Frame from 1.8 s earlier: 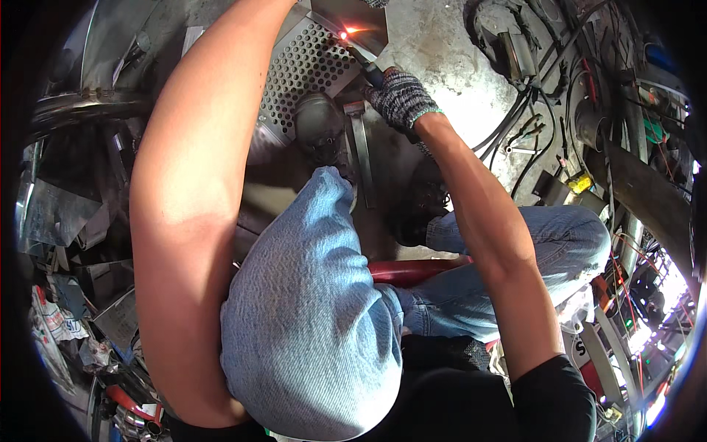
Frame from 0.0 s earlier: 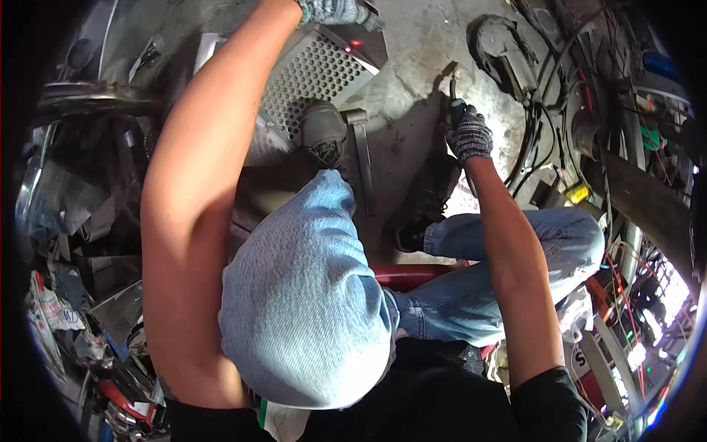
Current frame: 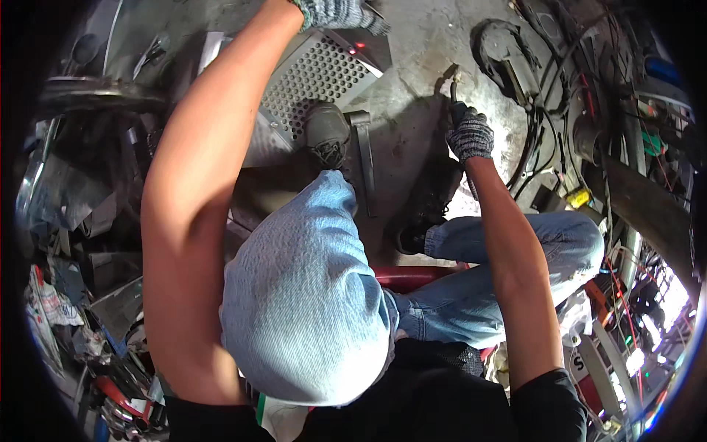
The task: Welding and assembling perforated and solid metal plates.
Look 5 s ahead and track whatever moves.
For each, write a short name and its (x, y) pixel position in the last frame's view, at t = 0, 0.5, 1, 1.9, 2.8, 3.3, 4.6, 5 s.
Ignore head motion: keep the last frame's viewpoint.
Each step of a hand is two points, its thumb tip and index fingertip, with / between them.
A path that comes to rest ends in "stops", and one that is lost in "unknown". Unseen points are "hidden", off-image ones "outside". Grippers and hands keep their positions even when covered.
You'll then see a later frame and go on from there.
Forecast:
perforated metal guard with solid side plates: (316, 76) (304, 87) (310, 78) (307, 75) (310, 78) (341, 100) (330, 80) (330, 80)
left hand: (374, 17)/(361, 3) (205, 176)/(196, 156) (226, 108)/(223, 99) (215, 90)/(208, 89) (214, 94)/(208, 100) (238, 83)/(233, 84) (141, 68)/(154, 56) (101, 111)/(107, 87)
right hand: (451, 123)/(473, 111) (376, 60)/(393, 53) (367, 13)/(378, 3) (356, 5)/(374, 0) (362, 25)/(377, 23) (393, 34)/(399, 21) (585, 254)/(583, 248) (516, 188)/(512, 189)

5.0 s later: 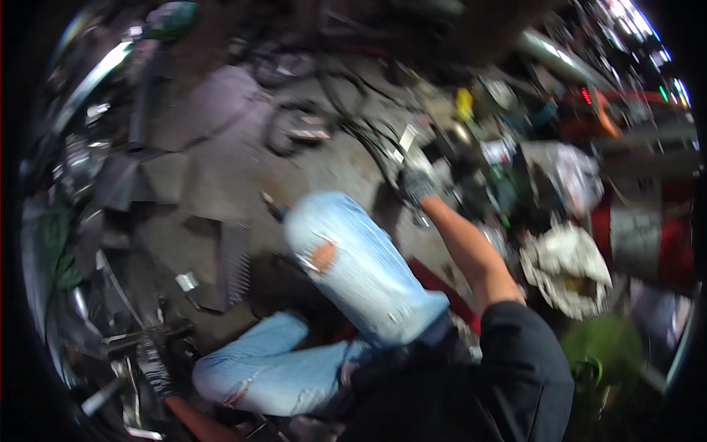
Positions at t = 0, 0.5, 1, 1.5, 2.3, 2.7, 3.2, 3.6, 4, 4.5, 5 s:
perforated metal guard with solid side plates: (230, 265) (230, 265) (230, 265) (230, 265) (233, 248) (238, 250) (241, 252) (245, 248) stops
steel combination wrench: (418, 214) hidden hidden hidden hidden hidden (232, 226) (248, 203) (268, 192) (227, 237) (226, 217)
left hand: (154, 346)/(150, 335) (185, 387)/(191, 384) (150, 338)/(148, 334) (177, 244)/(176, 238) (241, 250)/(239, 253) (241, 256)/(237, 260) stops
right hand: (398, 183)/(401, 186) (392, 176)/(396, 179) (420, 184)/(426, 182) (432, 73)/(435, 67) (259, 200)/(257, 194) (248, 199)/(250, 193) (236, 227)/(232, 222) (247, 183)/(246, 182) (272, 185)/(270, 183) (237, 232)/(228, 227) (225, 216)/(223, 214)

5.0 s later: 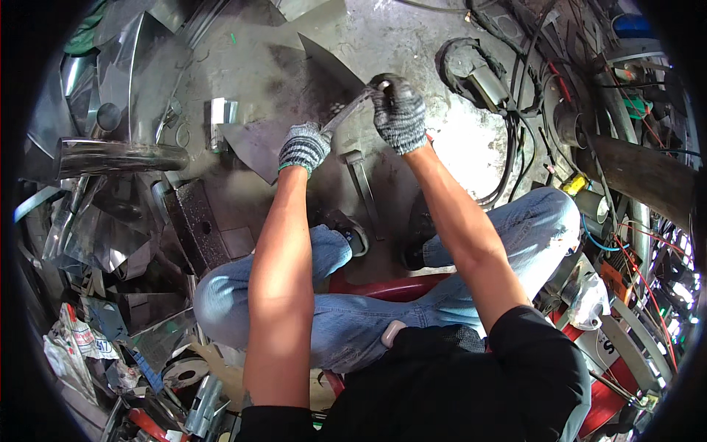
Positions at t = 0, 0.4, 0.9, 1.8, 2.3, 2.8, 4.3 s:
perforated metal guard with solid side plates: (337, 117) (338, 92) (303, 92) (317, 88) (309, 88) (305, 80) (295, 66)
steel combination wrench: (381, 86) (493, 91) (482, 151) (387, 116) (344, 162) (397, 174) (384, 189)
left hand: (329, 132)/(315, 133) (319, 84)/(303, 83) (272, 87)/(269, 96) (285, 88)/(281, 94) (278, 88)/(274, 99) (287, 97)/(294, 115) (256, 134)/(257, 128)
right hand: (383, 84)/(380, 80) (476, 93)/(481, 83) (523, 145)/(525, 126) (418, 107)/(417, 105) (336, 200)/(336, 201) (406, 176)/(412, 170) (361, 101)/(359, 97)

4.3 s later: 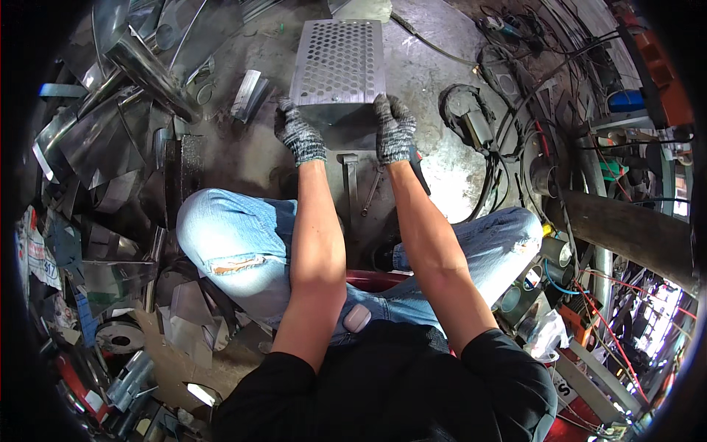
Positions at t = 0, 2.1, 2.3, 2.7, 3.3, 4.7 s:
perforated metal guard with solid side plates: (339, 64) (354, 96) (343, 97) (350, 98) (358, 106) (364, 108)
metal hammer with flat steel handle: (351, 188) (398, 148) (393, 157) (401, 149) (429, 151) hidden
left hand: (286, 105)/(287, 103) (293, 135)/(295, 135) (283, 134)/(289, 128) (283, 131)/(290, 125) (268, 83)/(263, 89) (335, 82)/(315, 94)
right hand: (383, 102)/(381, 101) (421, 167)/(412, 146) (420, 176)/(413, 157) (417, 181)/(412, 160) (421, 170)/(425, 155) (384, 116)/(386, 111)

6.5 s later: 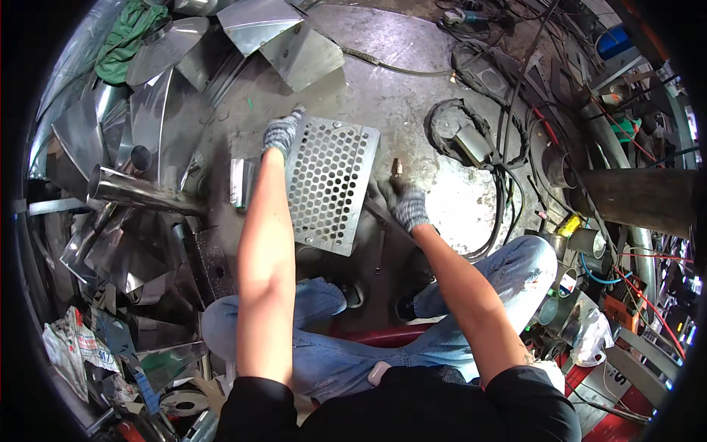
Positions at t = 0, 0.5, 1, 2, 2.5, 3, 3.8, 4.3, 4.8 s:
perforated metal guard with solid side plates: (328, 185) (316, 193) (306, 148) (302, 181) stops
pale angular sheet metal plate: hidden hidden hidden (305, 401) (305, 401) (310, 392) (336, 387) stops
left hand: (292, 107)/(283, 120) (276, 140)/(285, 116) (237, 122)/(246, 116) (268, 241)/(269, 236) (284, 366)/(286, 365) (333, 364)/(328, 363) (339, 367)/(334, 368) (289, 381)/(283, 381) (266, 377)/(265, 374)
right hand: (377, 187)/(384, 186) (362, 134)/(364, 144) (351, 114)/(343, 124) (376, 172)/(369, 165) (405, 93)/(400, 98) (400, 133)/(403, 128) (490, 103)/(487, 97) (482, 140)/(479, 129) (492, 123)/(482, 113)

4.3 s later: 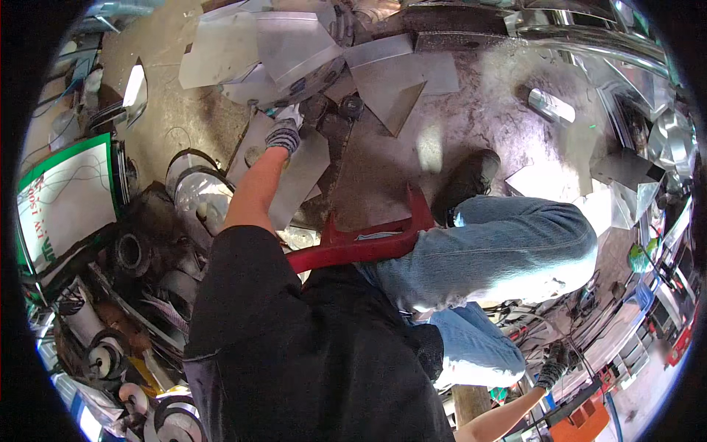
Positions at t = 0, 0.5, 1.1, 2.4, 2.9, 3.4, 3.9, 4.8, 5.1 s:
thin metal rod: hidden hidden (673, 280) (603, 402) outside hidden hidden hidden hidden
left hand: (301, 112)/(297, 102) (336, 97)/(334, 91) (684, 275)/(691, 256) (622, 388)/(631, 385) (602, 420)/(604, 413) unknown
right hand: (557, 345)/(558, 341) (573, 359)/(574, 351) (602, 354)/(605, 344) (585, 412)/(593, 411) outside/(585, 441) (567, 339)/(561, 334) (560, 328)/(558, 319) (552, 328)/(556, 319) (552, 329)/(556, 322)

